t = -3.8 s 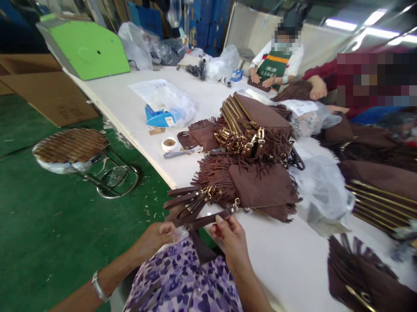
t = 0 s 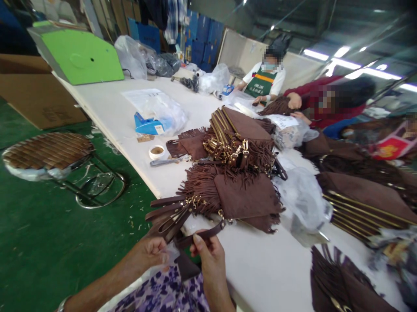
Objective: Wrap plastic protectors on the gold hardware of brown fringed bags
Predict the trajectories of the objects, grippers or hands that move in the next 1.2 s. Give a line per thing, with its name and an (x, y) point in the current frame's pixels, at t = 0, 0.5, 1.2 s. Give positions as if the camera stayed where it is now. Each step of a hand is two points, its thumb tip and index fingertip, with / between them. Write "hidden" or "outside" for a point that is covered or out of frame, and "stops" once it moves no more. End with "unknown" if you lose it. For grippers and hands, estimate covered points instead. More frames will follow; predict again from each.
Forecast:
left hand: (169, 257)/(165, 259) (174, 252)/(171, 261) (176, 250)/(174, 273)

